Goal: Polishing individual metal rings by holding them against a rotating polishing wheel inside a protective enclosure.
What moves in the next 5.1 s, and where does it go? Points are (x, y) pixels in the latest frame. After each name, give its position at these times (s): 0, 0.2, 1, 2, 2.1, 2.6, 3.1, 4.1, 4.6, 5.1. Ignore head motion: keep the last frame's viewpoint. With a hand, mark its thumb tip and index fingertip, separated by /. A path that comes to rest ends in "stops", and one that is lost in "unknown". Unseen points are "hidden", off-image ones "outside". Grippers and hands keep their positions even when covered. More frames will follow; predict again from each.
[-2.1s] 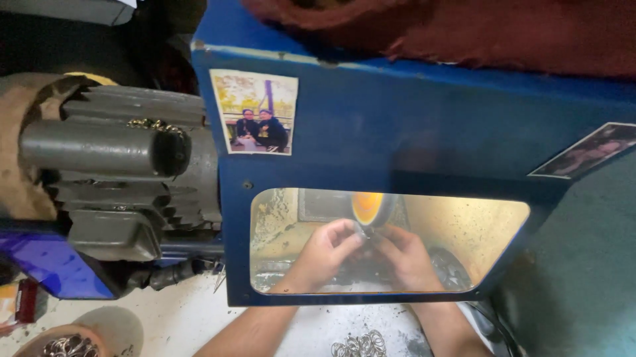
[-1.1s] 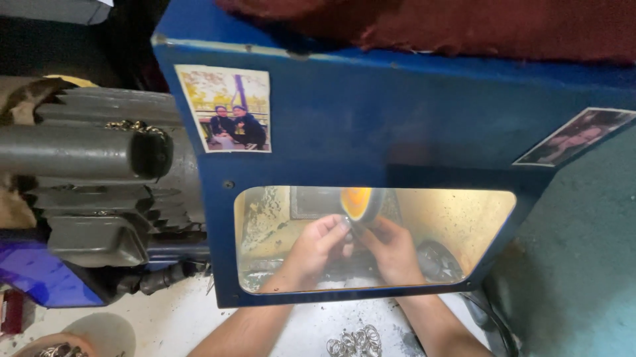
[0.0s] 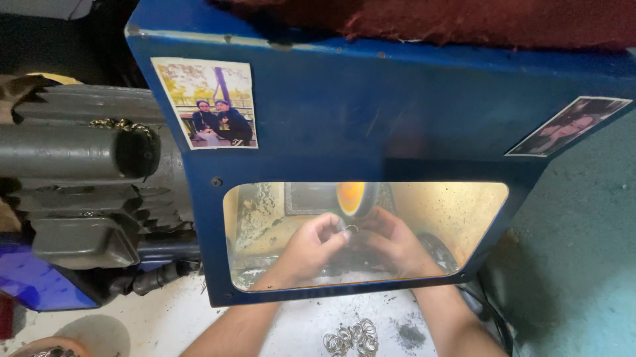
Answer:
left hand: (352, 233)/(349, 233) (350, 230)/(347, 230) (351, 225)/(344, 222) (351, 233)/(351, 233) (348, 232)/(352, 234) (343, 218)/(351, 223) (344, 226)/(350, 228) (341, 225)/(340, 222) (339, 216)/(345, 216) (341, 217)/(346, 222)
right hand: (358, 239)/(350, 219) (355, 231)/(356, 209) (354, 221)/(355, 200) (350, 231)/(355, 216) (347, 232)/(344, 214) (348, 223)/(340, 222) (346, 237)/(350, 228) (351, 230)/(352, 223) (348, 223)/(342, 215) (347, 220)/(344, 218)

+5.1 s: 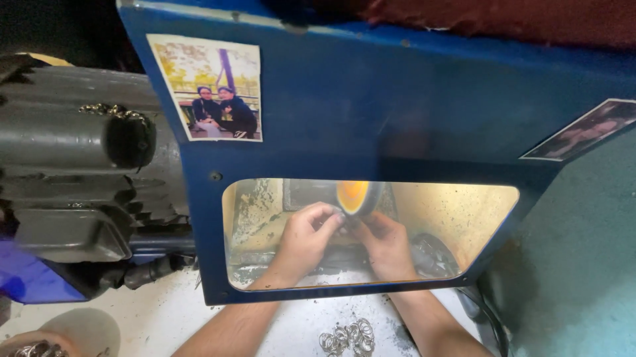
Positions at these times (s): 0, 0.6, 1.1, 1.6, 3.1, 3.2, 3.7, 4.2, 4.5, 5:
small silver metal ring: (348, 219) (350, 223) (350, 221) (352, 223) (343, 216) (343, 214) (355, 235) (350, 230) (354, 227) (356, 222)
left hand: (341, 215)/(345, 220) (343, 221)/(347, 220) (348, 223)/(346, 224) (346, 227)/(348, 219) (342, 219)/(349, 222) (339, 217)/(347, 220) (348, 238)/(349, 236) (349, 235)/(348, 232) (349, 230)/(350, 225) (352, 223)/(354, 220)
right hand: (347, 218)/(343, 217) (348, 230)/(350, 225) (351, 225)/(353, 218) (351, 227)/(355, 219) (343, 212)/(340, 216) (343, 212)/(339, 214) (356, 235)/(360, 226) (350, 235)/(354, 226) (355, 235)/(357, 225) (355, 224)/(358, 220)

